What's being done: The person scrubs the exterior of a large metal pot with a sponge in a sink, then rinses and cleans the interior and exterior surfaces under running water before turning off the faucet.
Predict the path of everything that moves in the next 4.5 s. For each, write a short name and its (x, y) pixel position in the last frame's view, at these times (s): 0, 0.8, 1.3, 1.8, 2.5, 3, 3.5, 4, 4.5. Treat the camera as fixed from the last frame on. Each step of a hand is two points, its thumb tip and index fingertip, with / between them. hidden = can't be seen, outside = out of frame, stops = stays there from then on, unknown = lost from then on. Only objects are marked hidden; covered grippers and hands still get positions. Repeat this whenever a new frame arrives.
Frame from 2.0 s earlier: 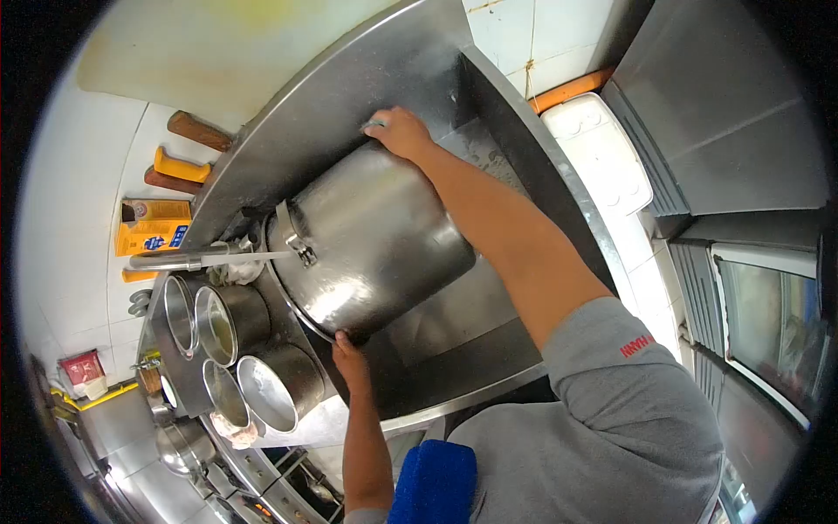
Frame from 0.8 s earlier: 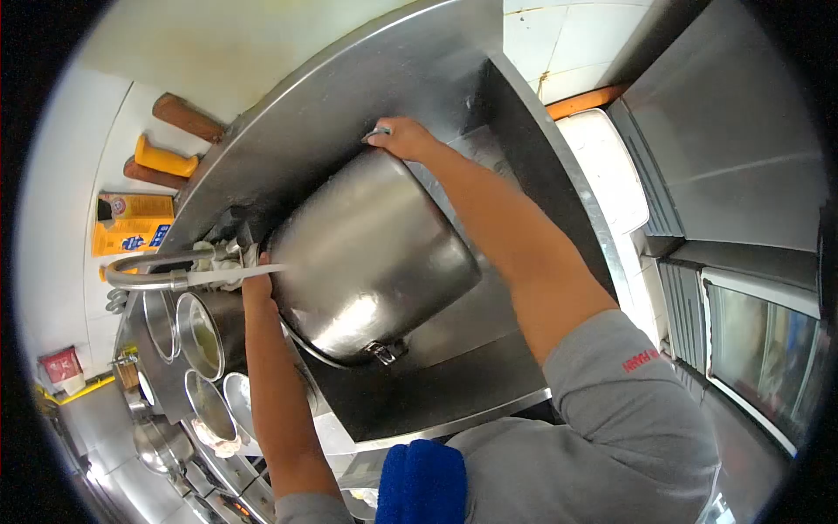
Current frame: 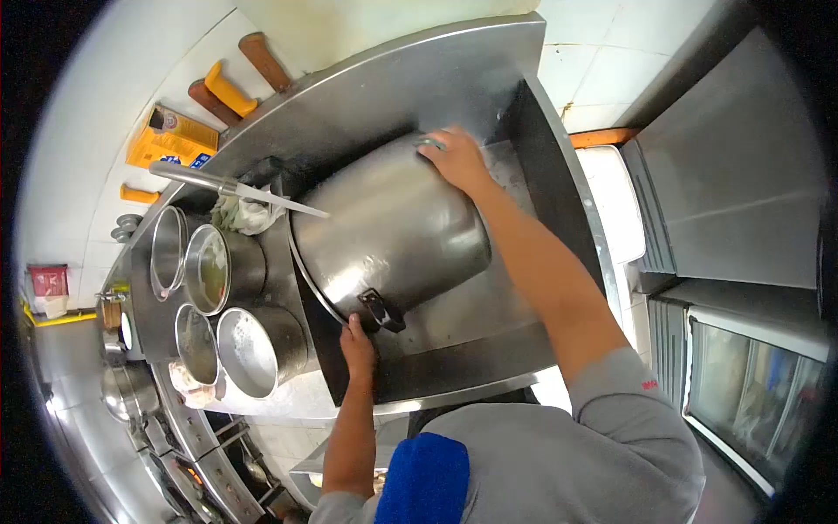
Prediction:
large steel stockpot: (388, 231) (389, 212) (390, 222) (396, 225) (352, 250) (373, 251) (364, 256) (379, 243) (374, 242)
green soapy sponge: (432, 144) (474, 226) (418, 126) (409, 237) (380, 216) (250, 347) stops
left hand: (351, 315)/(358, 321) (302, 186)/(305, 199) (338, 291)/(329, 285) (304, 230)/(314, 255) (295, 243)/(283, 234) (328, 252)/(312, 235) (312, 240)/(303, 226) (316, 228)/(318, 233) (420, 183)/(429, 184)
right hand: (423, 150)/(425, 139) (464, 246)/(464, 227) (416, 131)/(422, 127) (415, 245)/(409, 234) (338, 257)/(343, 236) (230, 304)/(227, 291) (268, 193)/(271, 197) (336, 192)/(347, 179) (444, 179)/(452, 167)

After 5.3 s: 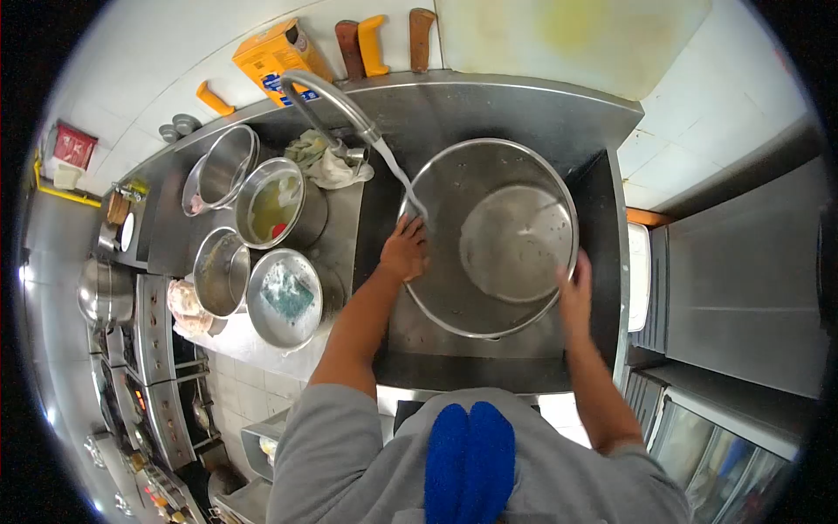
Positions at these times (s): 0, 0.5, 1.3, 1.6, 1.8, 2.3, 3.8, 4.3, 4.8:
large steel stockpot: (488, 237) (480, 243) (485, 252) (503, 251) (508, 250) (512, 259) (492, 224) (484, 227) (499, 244)
left hand: (429, 262)/(424, 244) (410, 241)/(400, 213) (421, 264)/(408, 260) (453, 271)/(448, 269) (482, 276)/(477, 273) (489, 281)/(482, 276) (432, 259)/(422, 261) (420, 251)/(419, 256) (439, 218)/(436, 196)
right hand: (552, 272)/(573, 251) (496, 338)/(489, 331) (493, 235)/(497, 243) (428, 220)/(416, 216) (395, 225)/(389, 218) (396, 242)/(395, 229) (517, 305)/(518, 304) (465, 323)/(470, 296) (561, 285)/(561, 273)

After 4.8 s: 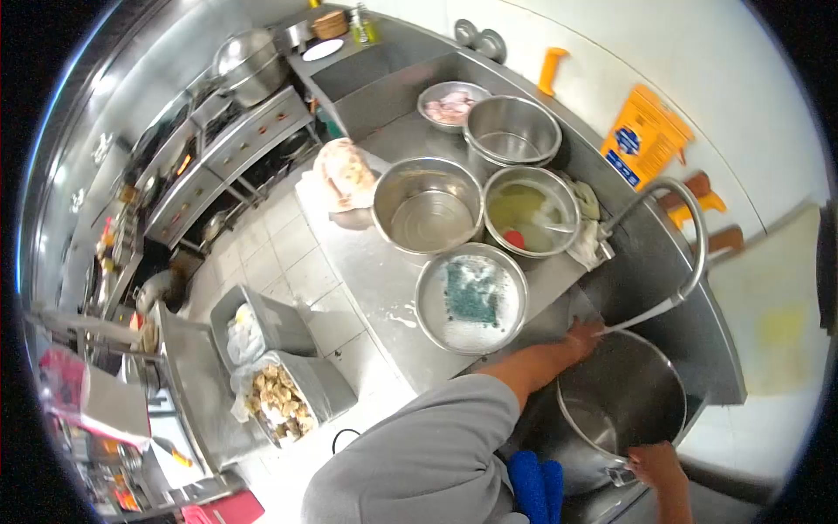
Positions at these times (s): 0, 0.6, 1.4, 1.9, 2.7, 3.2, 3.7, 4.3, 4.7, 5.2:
large steel stockpot: (615, 406) (605, 396) (613, 392) (614, 395) (610, 399) (609, 384) (607, 411) (621, 387) (623, 380) (605, 383)
left hand: (591, 342)/(603, 326) (548, 355)/(542, 350) (557, 351)/(553, 334) (577, 341)/(578, 323) (571, 337)/(568, 332) (563, 352)/(563, 355) (578, 341)/(576, 336) (557, 357)/(554, 343) (541, 389)/(537, 384) (552, 394)/(546, 389)
right hand: (628, 468)/(633, 460) (574, 423)/(590, 414) (564, 456)/(567, 453) (654, 436)/(653, 420) (654, 434)/(662, 416) (564, 445)/(569, 439) (668, 428)/(673, 413) (644, 428)/(656, 415) (675, 382)/(688, 360) (657, 404)/(663, 388)

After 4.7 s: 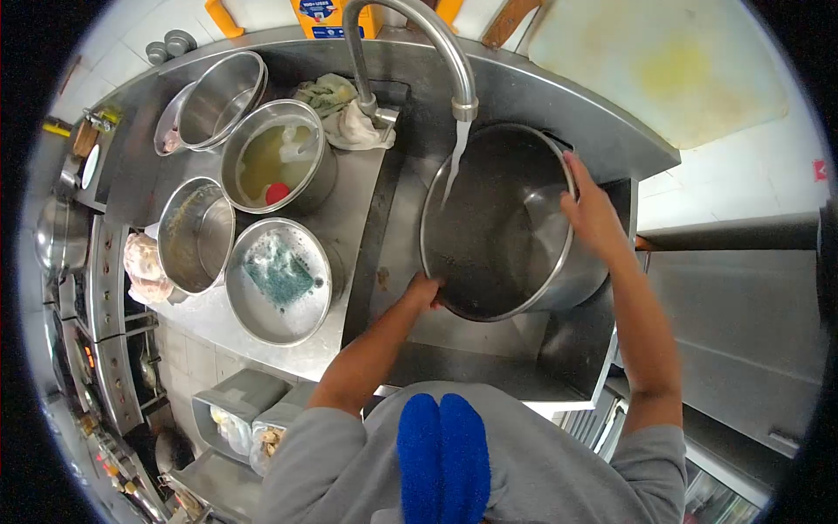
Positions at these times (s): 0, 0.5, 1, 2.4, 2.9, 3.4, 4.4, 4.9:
large steel stockpot: (511, 223) (493, 239) (475, 231) (448, 235) (453, 226) (468, 374) (480, 254) (515, 244)
left hand: (443, 283)/(439, 279) (439, 294)/(432, 290) (414, 283)/(393, 272) (423, 270)/(393, 254) (447, 254)/(435, 240) (460, 394)/(454, 384) (383, 291)/(388, 284) (495, 231)/(496, 249)
right hand: (567, 194)/(567, 160) (574, 218)/(571, 197) (472, 222)/(476, 204) (449, 233)/(449, 224) (478, 255)/(472, 245) (518, 325)/(516, 309) (556, 220)/(554, 212) (553, 239)/(550, 240)

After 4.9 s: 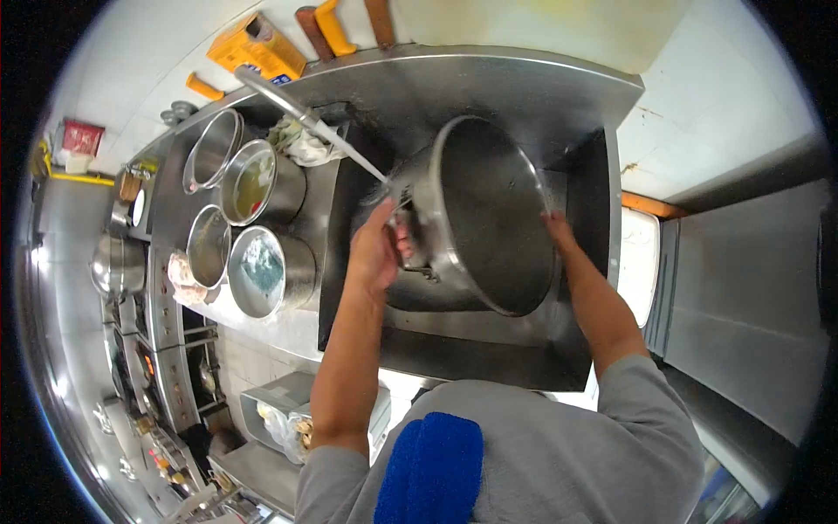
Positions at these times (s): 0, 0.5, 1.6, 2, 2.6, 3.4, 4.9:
large steel stockpot: (469, 220) (484, 252) (418, 273) (410, 246) (404, 222) (412, 219) (437, 237)
left hand: (388, 205)/(398, 222) (580, 332)/(563, 312) (438, 236)/(431, 243) (415, 151)/(418, 153) (420, 232)/(401, 194) (371, 192)/(353, 172) (373, 242)/(358, 228)
right hand: (538, 214)/(541, 216) (515, 268)/(507, 273) (532, 285)/(518, 278) (475, 277)/(483, 280) (460, 146)/(456, 157) (446, 204)/(447, 206) (497, 237)/(500, 226)

